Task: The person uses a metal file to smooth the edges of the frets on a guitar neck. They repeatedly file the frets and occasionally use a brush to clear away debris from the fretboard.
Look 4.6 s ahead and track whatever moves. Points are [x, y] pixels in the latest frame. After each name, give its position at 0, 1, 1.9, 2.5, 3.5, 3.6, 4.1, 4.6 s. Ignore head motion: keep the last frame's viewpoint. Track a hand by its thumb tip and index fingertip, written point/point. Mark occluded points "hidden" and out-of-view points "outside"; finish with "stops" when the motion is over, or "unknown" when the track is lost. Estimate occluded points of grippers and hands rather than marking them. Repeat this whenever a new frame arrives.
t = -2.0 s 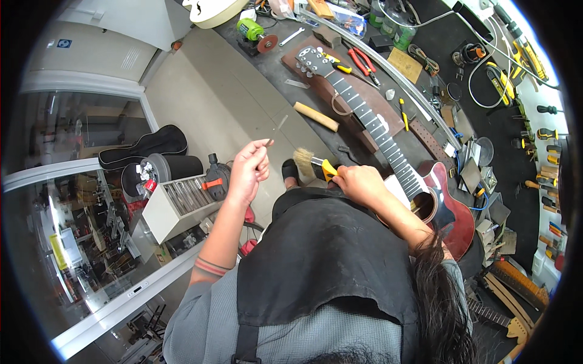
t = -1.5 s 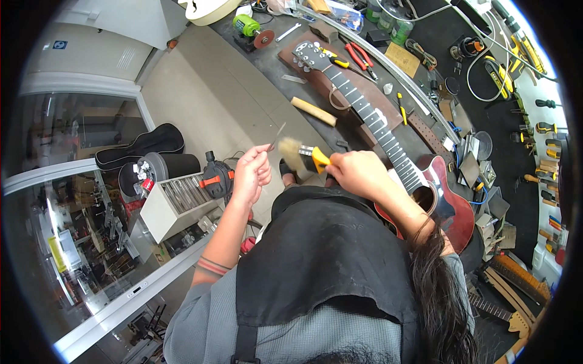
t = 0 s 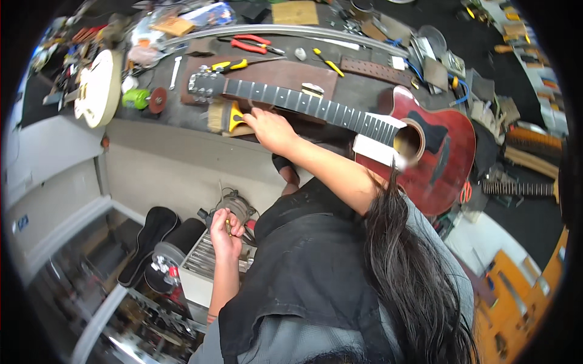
thin metal file: [229, 227] [305, 104] [334, 120] [328, 138] [338, 107] [336, 117] [328, 140] [333, 122]
left hand: [221, 208]/[226, 208] [299, 134]/[294, 120] [323, 149]/[327, 137] [318, 159]/[325, 148] [327, 142]/[334, 127] [325, 148]/[332, 133] [319, 161]/[324, 151] [323, 153]/[328, 137]
right hand: [258, 130]/[249, 119] [347, 135]/[343, 121] [354, 136]/[344, 123] stops

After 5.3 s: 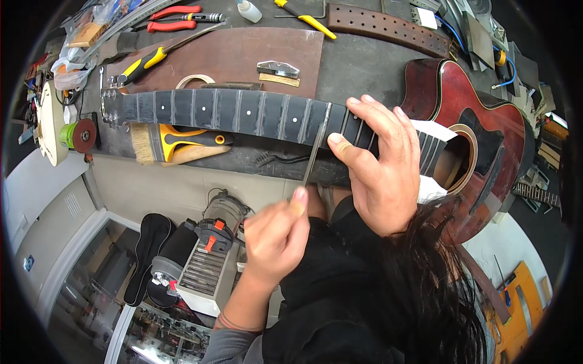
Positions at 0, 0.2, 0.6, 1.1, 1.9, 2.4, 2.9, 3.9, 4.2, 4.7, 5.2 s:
thin metal file: [313, 155] [326, 113] [324, 126] [312, 165] [319, 145] [329, 101] [307, 167] [304, 178] [311, 170] [317, 158] [306, 178]
left hand: [302, 196]/[309, 174] [310, 175]/[317, 151] [309, 179]/[315, 156] [302, 200]/[309, 179] [305, 188]/[311, 177] [312, 169]/[318, 144] [297, 205]/[299, 200] [298, 211]/[300, 205] [300, 206]/[302, 203] [303, 196]/[308, 179] [295, 212]/[300, 208]

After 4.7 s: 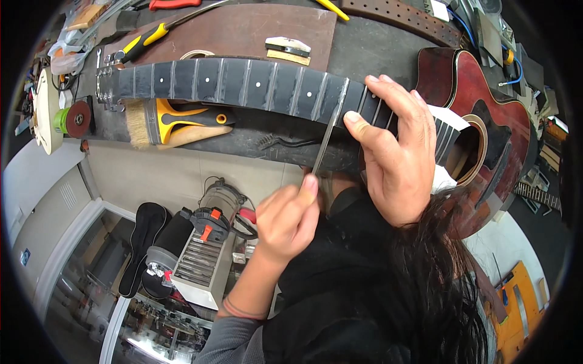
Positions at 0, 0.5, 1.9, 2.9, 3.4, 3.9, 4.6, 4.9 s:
thin metal file: [326, 141] [312, 164] [343, 105] [348, 91] [340, 126] [339, 125] [342, 113] [328, 159]
left hand: [309, 182]/[317, 163] [299, 200]/[306, 194] [327, 166]/[329, 140] [327, 164]/[337, 135] [321, 181]/[332, 154] [322, 178]/[333, 152] [323, 175]/[333, 149] [311, 200]/[320, 188]
right hand: [363, 138]/[354, 118] [371, 135]/[354, 117] [380, 152]/[354, 116] [384, 149]/[352, 116] [386, 147]/[354, 114] unknown

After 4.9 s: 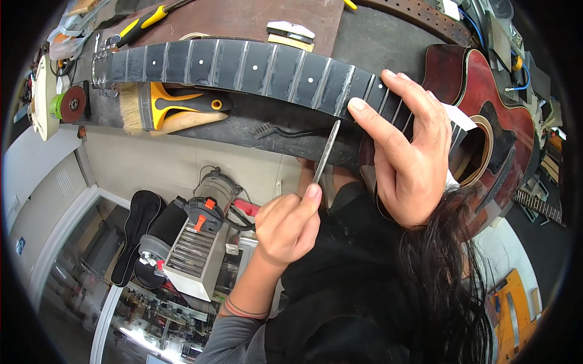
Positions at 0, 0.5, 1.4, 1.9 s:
thin metal file: [327, 151] [359, 70] [330, 155] [357, 78]
left hand: [307, 194]/[317, 181] [333, 150]/[345, 115] [310, 196]/[319, 183] [330, 156]/[341, 124]

